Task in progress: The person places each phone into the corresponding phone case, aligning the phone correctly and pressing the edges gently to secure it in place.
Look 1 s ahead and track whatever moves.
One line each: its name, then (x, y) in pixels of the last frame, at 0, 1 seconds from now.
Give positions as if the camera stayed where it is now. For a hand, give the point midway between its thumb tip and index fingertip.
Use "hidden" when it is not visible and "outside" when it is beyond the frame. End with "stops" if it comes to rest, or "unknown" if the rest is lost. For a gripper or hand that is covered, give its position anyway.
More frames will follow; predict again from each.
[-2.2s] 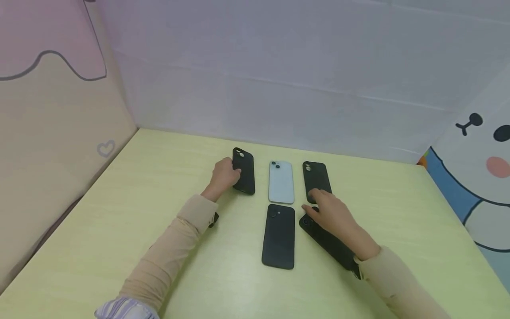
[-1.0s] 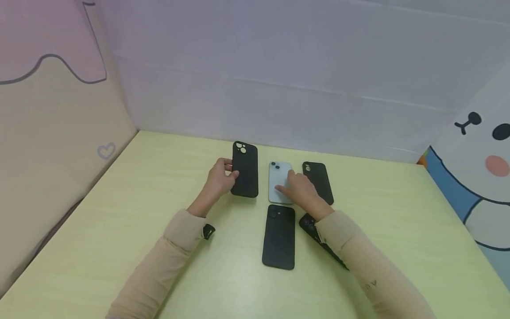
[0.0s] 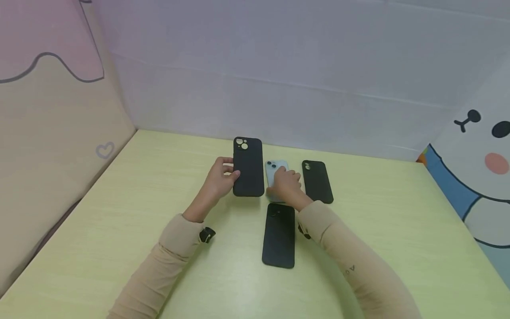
right hand: (274, 184) (287, 177)

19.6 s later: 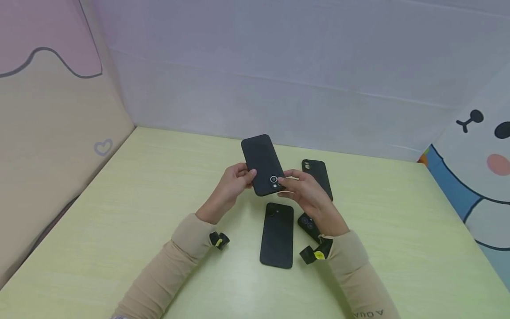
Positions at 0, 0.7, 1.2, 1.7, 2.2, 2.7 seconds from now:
black phone case with diagonal camera holes: (263, 165) (268, 171) (277, 164) (276, 165) (277, 175) (271, 177)
left hand: (255, 170) (258, 172) (264, 176) (260, 175) (258, 180) (250, 174)
right hand: (278, 179) (280, 178) (288, 172) (285, 172) (297, 165) (297, 166)

